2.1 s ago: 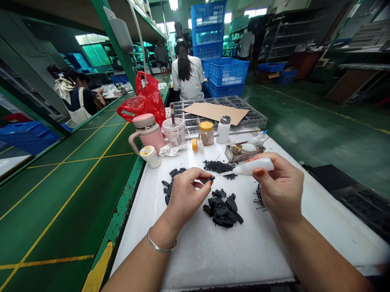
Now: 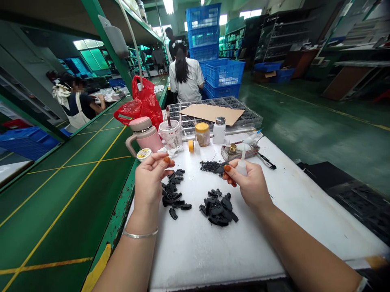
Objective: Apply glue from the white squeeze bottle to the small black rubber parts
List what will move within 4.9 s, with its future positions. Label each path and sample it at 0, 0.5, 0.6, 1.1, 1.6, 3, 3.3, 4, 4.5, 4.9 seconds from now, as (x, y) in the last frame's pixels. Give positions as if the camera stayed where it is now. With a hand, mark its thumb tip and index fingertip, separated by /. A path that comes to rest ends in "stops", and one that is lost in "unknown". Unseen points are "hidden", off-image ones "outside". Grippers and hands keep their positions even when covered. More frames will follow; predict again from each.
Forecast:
white squeeze glue bottle: (242, 165) (245, 166) (244, 165) (244, 166) (243, 165) (242, 166) (233, 179) (260, 160) (259, 161) (257, 162)
small black rubber part: (222, 170) (223, 170) (223, 168) (223, 169) (222, 168) (221, 169) (213, 182) hidden hidden hidden
left hand: (170, 160)/(167, 156) (195, 168)/(200, 168) (196, 168)/(201, 169) (197, 171)/(200, 171) (195, 173)/(201, 175) (193, 176)/(199, 175) (206, 180)/(206, 176) (220, 192)/(222, 193) (211, 192)/(217, 197) (213, 193)/(218, 196)
right hand: (223, 166)/(227, 174) (226, 166)/(228, 175) (227, 166)/(228, 175) (227, 165)/(228, 175) (225, 165)/(227, 173) (224, 165)/(227, 174) (214, 181)/(219, 189) (241, 156)/(241, 164) (239, 158)/(240, 164) (238, 158)/(239, 166)

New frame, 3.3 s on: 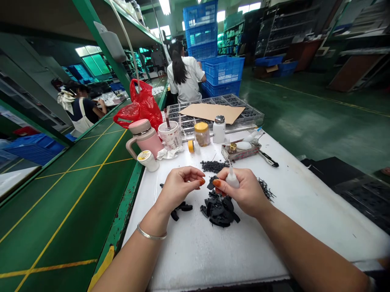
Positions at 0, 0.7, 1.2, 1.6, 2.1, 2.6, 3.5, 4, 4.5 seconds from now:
white squeeze glue bottle: (232, 179) (260, 159) (258, 160) (257, 161) (233, 182) (226, 189) stops
small black rubber part: (212, 182) hidden hidden hidden (212, 189) (205, 195) stops
left hand: (206, 181)/(205, 176) (221, 192)/(223, 194) (212, 192)/(218, 197) (214, 193)/(219, 197) (205, 186)/(203, 182) (202, 191)/(198, 186) (201, 189)/(198, 185) (204, 193)/(198, 187) (204, 194)/(199, 187)
right hand: (213, 181)/(218, 189) (240, 156)/(240, 163) (237, 157)/(239, 164) (236, 158)/(238, 165) (213, 187)/(220, 194) (208, 195)/(214, 201) (208, 196)/(215, 203) (206, 199)/(214, 204) (205, 198)/(215, 203)

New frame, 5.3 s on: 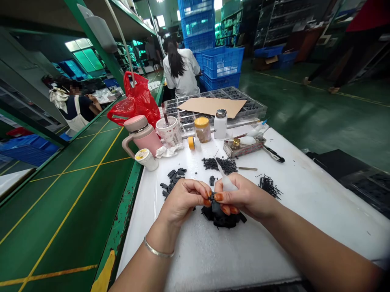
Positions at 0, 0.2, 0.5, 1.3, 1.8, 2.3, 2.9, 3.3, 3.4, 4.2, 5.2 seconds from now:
white squeeze glue bottle: (229, 184) (231, 185) (232, 187) (233, 191) (232, 192) (231, 190) (229, 185) (230, 184) (229, 182) (232, 174) (262, 177)
left hand: (213, 206)/(206, 199) (211, 200)/(206, 195) (206, 194)/(201, 194) (210, 195)/(201, 198) (212, 196)/(203, 199) (212, 194)/(205, 197) (210, 187)/(204, 183) (208, 185)/(207, 179) (207, 184)/(206, 176) (187, 172)/(187, 171) (196, 175)/(196, 174)
right hand: (214, 199)/(224, 203) (216, 199)/(225, 204) (215, 205)/(225, 206) (216, 209)/(224, 209) (216, 209)/(224, 210) (214, 207)/(225, 208) (212, 198)/(221, 201) (210, 193)/(219, 197) (211, 191)/(219, 195) (221, 181)/(234, 184) (263, 184)/(259, 185)

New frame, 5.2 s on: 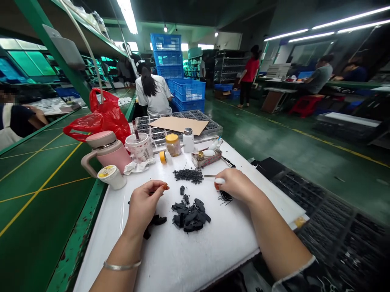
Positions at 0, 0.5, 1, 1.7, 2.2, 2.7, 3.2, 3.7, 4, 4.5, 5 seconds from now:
white squeeze glue bottle: (220, 181) (219, 179) (217, 173) (206, 159) (205, 162) (198, 168) (195, 178) (195, 181) (195, 182) (192, 184) (192, 190)
small black rubber part: hidden hidden hidden hidden hidden (146, 190) (160, 186) (168, 188) (168, 186) (172, 191) (171, 191)
left hand: (166, 185)/(167, 185) (167, 186)/(168, 187) (163, 194)/(167, 196) (152, 192)/(153, 187) (150, 190)/(149, 193) (150, 190)/(150, 189) (159, 184)/(162, 180) (167, 187)/(168, 177) (166, 186)/(163, 186) (173, 188)/(176, 188) (171, 187)/(173, 189)
right hand: (221, 187)/(219, 187) (220, 184)/(218, 186) (214, 177)/(213, 180) (192, 165)/(194, 166) (191, 166)/(193, 167) (185, 173)/(187, 174) (177, 183)/(180, 185) (177, 185)/(179, 186) (176, 185)/(178, 187) (174, 186)/(175, 189) (182, 186)/(177, 188)

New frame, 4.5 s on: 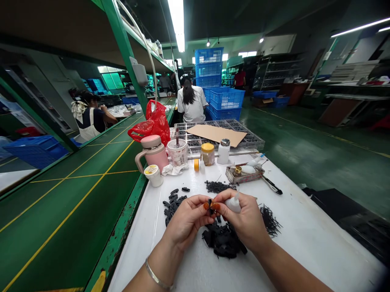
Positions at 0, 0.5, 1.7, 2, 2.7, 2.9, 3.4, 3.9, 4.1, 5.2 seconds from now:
white squeeze glue bottle: (233, 204) (234, 212) (225, 201) (260, 182) (250, 182) (242, 185) (234, 191) (227, 198) (227, 197) (238, 191)
small black rubber part: (210, 206) (209, 206) (208, 201) (239, 183) (226, 188) (223, 190) (215, 193) (210, 196) (209, 197) (201, 192)
left hand: (211, 203)/(213, 203) (209, 202)/(210, 203) (211, 204)/(209, 203) (198, 195)/(196, 186) (194, 200)/(199, 204) (191, 206)/(198, 209) (209, 197)/(211, 189) (212, 198)/(212, 195) (211, 200)/(212, 197) (199, 193)/(201, 191)
right hand: (213, 202)/(213, 204) (222, 204)/(217, 206) (211, 203)/(211, 209) (238, 182)/(240, 188) (234, 179)/(234, 185) (226, 185)/(227, 192) (218, 190)/(220, 196) (213, 198)/(216, 203) (213, 198)/(215, 203) (231, 193)/(233, 187)

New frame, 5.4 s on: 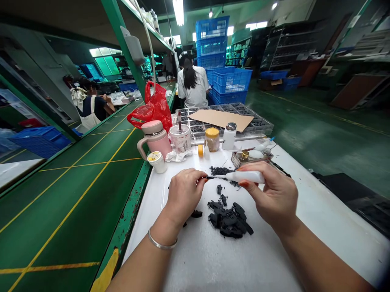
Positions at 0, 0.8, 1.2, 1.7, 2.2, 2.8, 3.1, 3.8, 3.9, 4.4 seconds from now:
white squeeze glue bottle: (246, 177) (246, 177) (258, 162) (238, 181) (247, 182) (248, 185) stops
small black rubber part: (208, 178) (209, 178) (209, 177) (219, 180) (225, 186) stops
left hand: (206, 179)/(208, 177) (206, 179)/(209, 178) (208, 179)/(210, 177) (222, 183)/(219, 180) (216, 180)/(213, 178) (214, 180)/(210, 176) (215, 179)/(214, 175) (216, 181)/(213, 176) (217, 181)/(214, 178) (218, 180)/(218, 182)
right hand: (238, 179)/(240, 173) (237, 179)/(239, 174) (250, 165)/(258, 159) (221, 180)/(224, 182) (228, 183)/(231, 188) (227, 185)/(231, 191) stops

